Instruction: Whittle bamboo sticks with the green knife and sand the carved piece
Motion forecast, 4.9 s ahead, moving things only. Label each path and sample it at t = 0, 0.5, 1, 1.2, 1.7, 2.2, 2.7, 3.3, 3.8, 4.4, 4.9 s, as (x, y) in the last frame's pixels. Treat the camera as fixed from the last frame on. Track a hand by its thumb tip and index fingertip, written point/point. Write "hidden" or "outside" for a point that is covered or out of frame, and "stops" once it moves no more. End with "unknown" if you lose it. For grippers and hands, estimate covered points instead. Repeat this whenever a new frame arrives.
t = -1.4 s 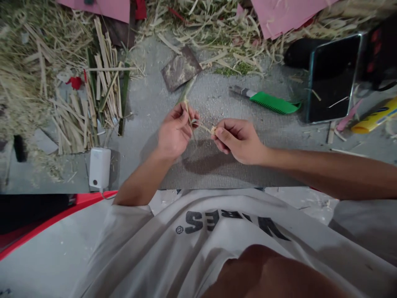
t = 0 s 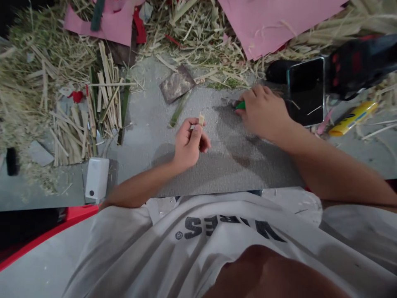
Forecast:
green utility knife: (239, 105) (230, 136) (230, 138) (229, 138) (227, 148) (227, 145) (227, 146) (227, 148) (227, 152) (227, 147) (226, 152)
short carved bamboo piece: (200, 122) (206, 136) (208, 140) (208, 141) (210, 148) (207, 146) (206, 144) (210, 148) (213, 151) (208, 147) (212, 151)
left hand: (199, 119)/(202, 128) (205, 136)/(210, 146) (209, 139)/(213, 151) (208, 141)/(211, 155) (214, 157)/(212, 167) (207, 151)/(206, 165) (205, 147)/(204, 163) (209, 156)/(205, 166) (215, 160)/(208, 168) (207, 156)/(202, 166) (211, 161)/(206, 168)
right hand: (232, 109)/(243, 105) (223, 142)/(228, 138) (221, 141)/(229, 140) (221, 143)/(230, 141) (223, 151)/(229, 146) (222, 150)/(229, 144) (223, 151)/(228, 146) (223, 152)/(229, 148) (221, 158)/(227, 150) (222, 152)/(228, 146) (221, 159)/(227, 148)

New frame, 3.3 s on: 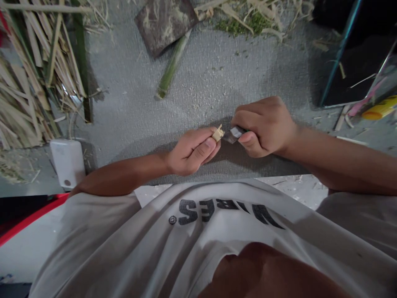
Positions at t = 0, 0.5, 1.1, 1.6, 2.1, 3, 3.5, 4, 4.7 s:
green utility knife: (237, 132) (237, 139) (237, 130) (235, 138) (230, 129) (235, 127) (231, 131) (226, 115) (237, 127)
left hand: (218, 149)/(207, 157) (226, 156)/(211, 161) (216, 150)/(204, 157) (222, 159)/(209, 160) (224, 147)/(209, 148) (222, 136)/(209, 152) unknown
right hand: (235, 142)/(237, 131) (233, 151)/(235, 133) (234, 141)/(235, 129) (232, 151)/(235, 131) (222, 144)/(231, 127) (231, 135)/(237, 124) (228, 148)/(231, 125) (218, 126)/(231, 119) (235, 136)/(234, 126)

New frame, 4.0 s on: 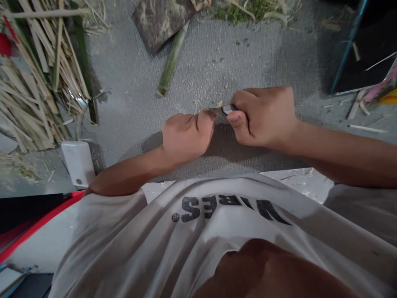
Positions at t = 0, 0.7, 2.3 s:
green utility knife: (228, 108) (240, 121) (238, 119)
right hand: (219, 120)/(233, 113) (237, 129)/(237, 119) (235, 130)/(235, 121)

